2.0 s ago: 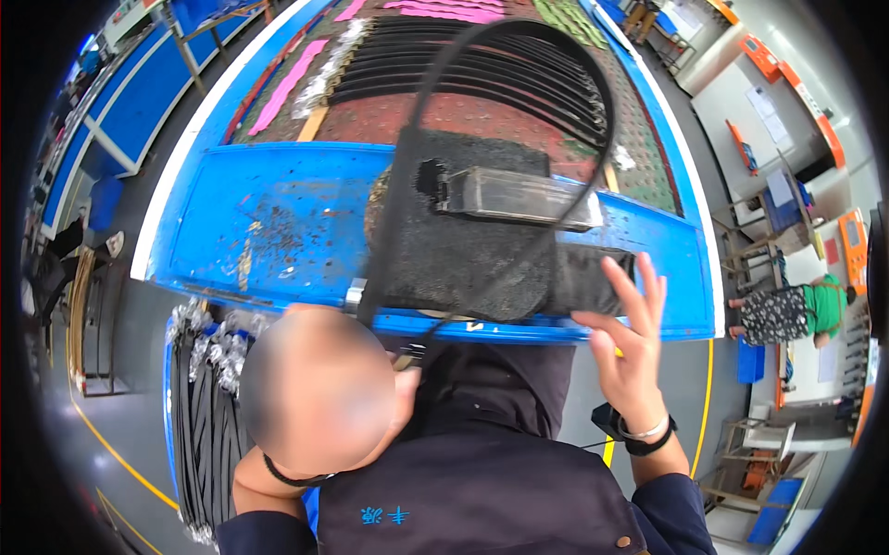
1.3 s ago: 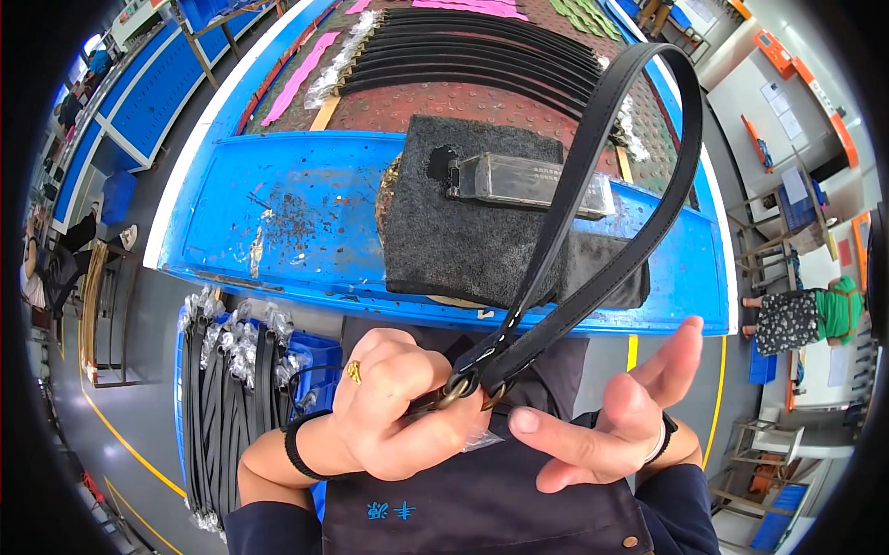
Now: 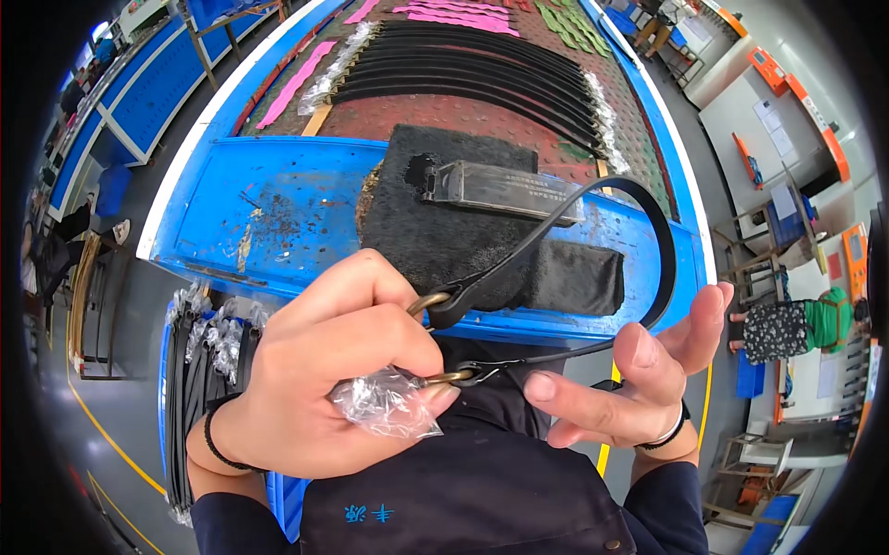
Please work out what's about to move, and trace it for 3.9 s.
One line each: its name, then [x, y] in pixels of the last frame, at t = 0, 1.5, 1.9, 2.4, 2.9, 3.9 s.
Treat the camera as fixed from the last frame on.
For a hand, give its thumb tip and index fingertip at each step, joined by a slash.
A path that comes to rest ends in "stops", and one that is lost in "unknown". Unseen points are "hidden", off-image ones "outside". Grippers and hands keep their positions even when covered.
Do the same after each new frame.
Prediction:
black leather strap with metal clasps: [645, 198] [661, 201] [647, 177] [709, 104] [677, 277] [548, 283]
left hand: [453, 408]/[419, 378] [454, 404]/[450, 385] [443, 384]/[424, 360] [349, 248]/[381, 274] [474, 328]/[476, 361] [373, 382]/[382, 364]
right hand: [546, 427]/[527, 377] [571, 426]/[536, 351] [638, 423]/[625, 367] [587, 320]/[594, 292] [583, 337]/[593, 313] [562, 365]/[556, 310]

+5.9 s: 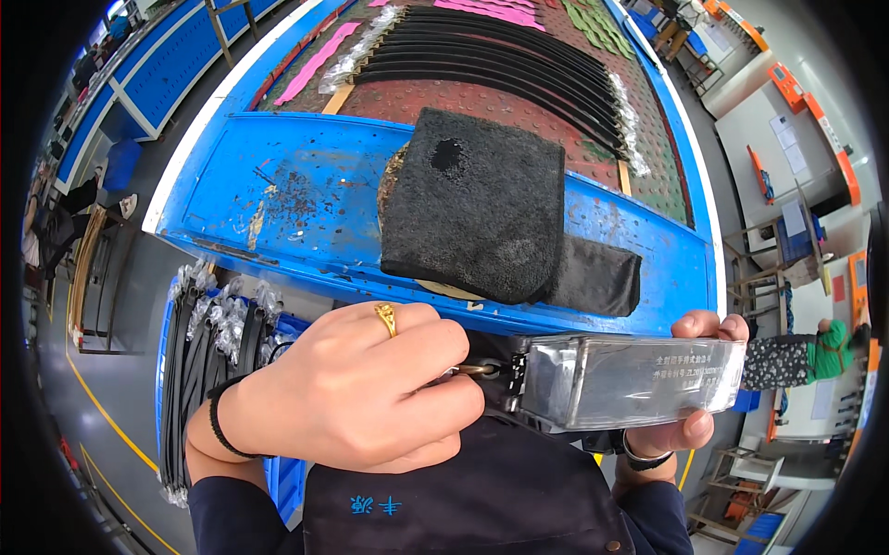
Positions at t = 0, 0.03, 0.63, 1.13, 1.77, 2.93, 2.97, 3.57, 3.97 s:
black leather strap with metal clasps: [497, 370] [496, 371] [508, 393] [584, 350] [682, 262] [696, 268] [695, 267] [666, 294] [627, 387]
clear edge-paint applicator box: [625, 380] [623, 381] [640, 379] [683, 368] [534, 188] stops
left hand: [435, 404]/[441, 396] [433, 404]/[439, 395] [448, 402]/[431, 408] [430, 402]/[418, 401] [297, 366]/[286, 348] [458, 380]/[470, 387] [458, 381]/[469, 388] [435, 384]/[450, 392] [395, 393]/[414, 385]
right hand: [697, 414]/[720, 312] [696, 417]/[719, 312] [721, 406]/[723, 294] [758, 386]/[750, 287] [569, 223]/[576, 191] [515, 469]/[525, 397] [515, 472]/[523, 401] [717, 419]/[689, 328] [632, 322]/[627, 300]

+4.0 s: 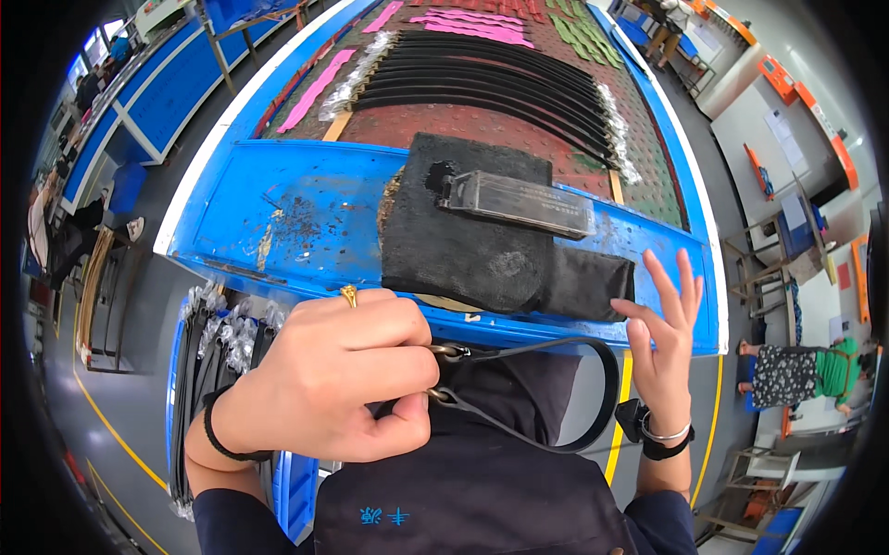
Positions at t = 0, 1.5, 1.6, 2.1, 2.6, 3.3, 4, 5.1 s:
black leather strap with metal clasps: [613, 382] [585, 469] [585, 469] [622, 375] [615, 45] outside [599, 149] [594, 211]
clear edge-paint applicator box: [518, 203] [518, 203] [518, 203] [518, 203] [518, 203] [524, 211] [691, 315] [593, 341]
left hand: [395, 394]/[411, 385] [419, 420]/[421, 420] [405, 420]/[427, 417] [412, 428]/[396, 425] [273, 276]/[289, 259] [248, 263]/[245, 245] [399, 323]/[402, 294] [434, 367]/[444, 337]
right hand: [624, 323]/[619, 304] [554, 462]/[525, 394] [558, 457]/[529, 389] [594, 315]/[601, 285] [593, 327]/[607, 292] [588, 248]/[611, 185] [778, 314]/[747, 249] [731, 340]/[722, 275]

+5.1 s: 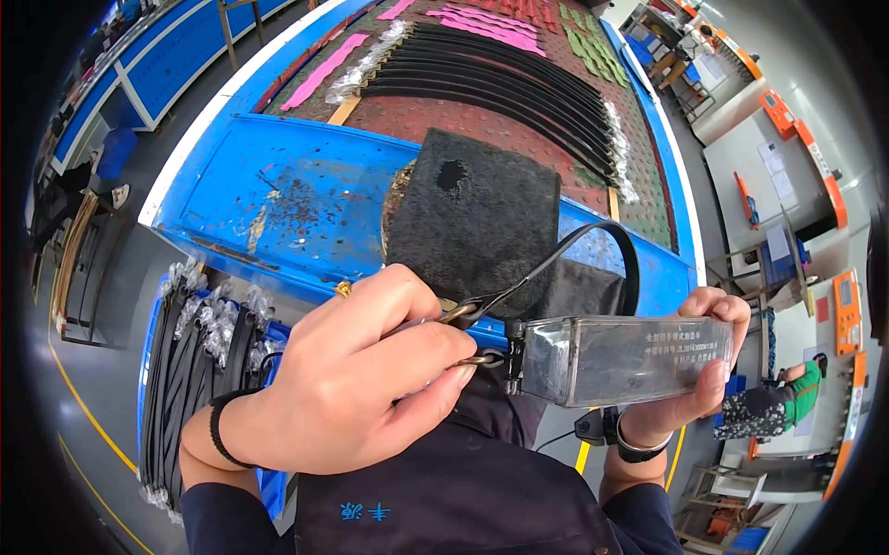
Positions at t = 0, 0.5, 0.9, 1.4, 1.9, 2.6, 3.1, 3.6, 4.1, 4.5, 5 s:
black leather strap with metal clasps: [620, 233] [659, 222] [663, 228] [537, 51] [517, 29] [697, 95] [701, 114] [621, 151] [660, 218] [656, 171] [682, 214]
clear edge-paint applicator box: [621, 359] [632, 364] [632, 357] [702, 250] [538, 209] stops
left hand: [445, 374]/[462, 344] [449, 383]/[472, 359] [437, 382]/[463, 359] [275, 259]/[275, 250] [311, 302]/[289, 295] [461, 377]/[478, 359] [461, 374]/[476, 363] [442, 355]/[422, 337] [463, 392]/[452, 379] [439, 382]/[440, 363] [461, 402]/[473, 385]
right hand: [728, 363]/[719, 303] [740, 354]/[718, 299] [732, 350]/[716, 298] [741, 294]/[728, 263] [608, 282]/[624, 249] [510, 428]/[511, 388] [524, 451]/[528, 415] [620, 340]/[619, 332] [554, 419]/[551, 373] [599, 376]/[594, 350] [598, 438]/[584, 372]

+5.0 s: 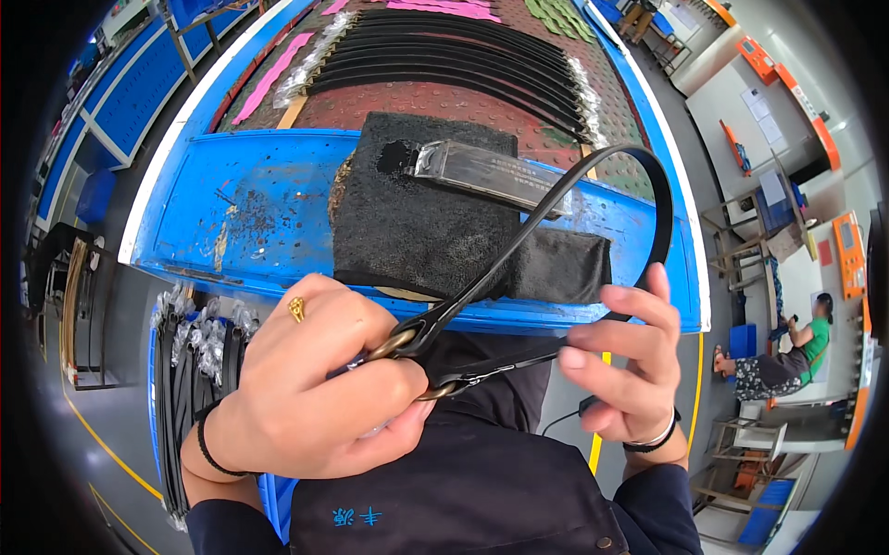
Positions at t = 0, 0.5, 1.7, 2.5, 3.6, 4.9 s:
black leather strap with metal clasps: [647, 158] [649, 162] [658, 92] hidden [440, 83] [452, 100]
left hand: [412, 403]/[412, 387] [414, 410]/[414, 391] [404, 362]/[387, 347] [528, 355]/[527, 281] [273, 104]/[273, 92] [283, 108]/[281, 107]
right hand: [575, 432]/[553, 357] [544, 446]/[516, 368] [605, 315]/[606, 300] [518, 302]/[509, 287] [628, 176]/[635, 184] [595, 159]/[600, 164]

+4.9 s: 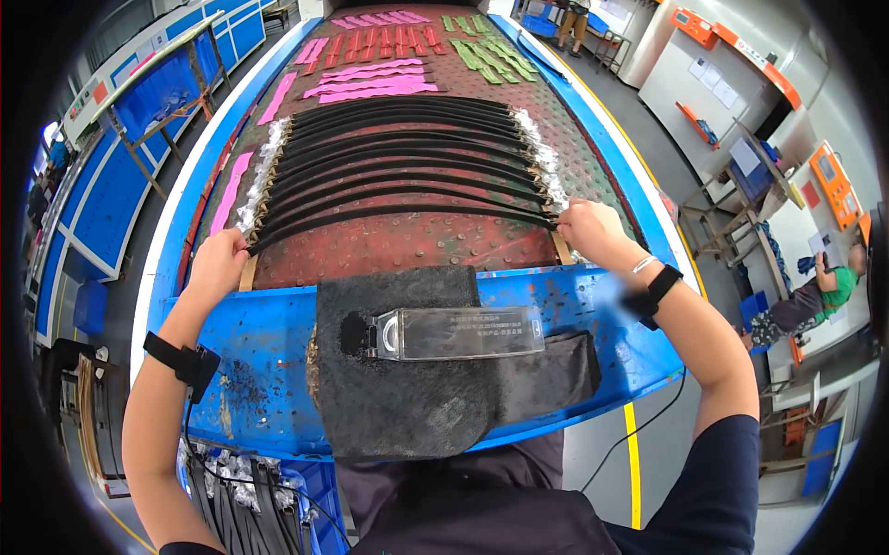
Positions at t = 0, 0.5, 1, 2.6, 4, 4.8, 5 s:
black leather strap with metal clasps: hidden hidden hidden hidden hidden [264, 552] outside
left hand: [241, 254]/[239, 253] [248, 252]/[246, 250] [249, 248]/[248, 248] [226, 419]/[217, 403] [200, 511]/[193, 503] [256, 505]/[250, 507] [230, 528]/[228, 527]
right hand: [564, 229]/[570, 231] [571, 230]/[574, 230] [571, 231]/[574, 231] [567, 216]/[560, 211] [651, 345]/[648, 344] [635, 388]/[613, 389] [601, 409]/[593, 412]

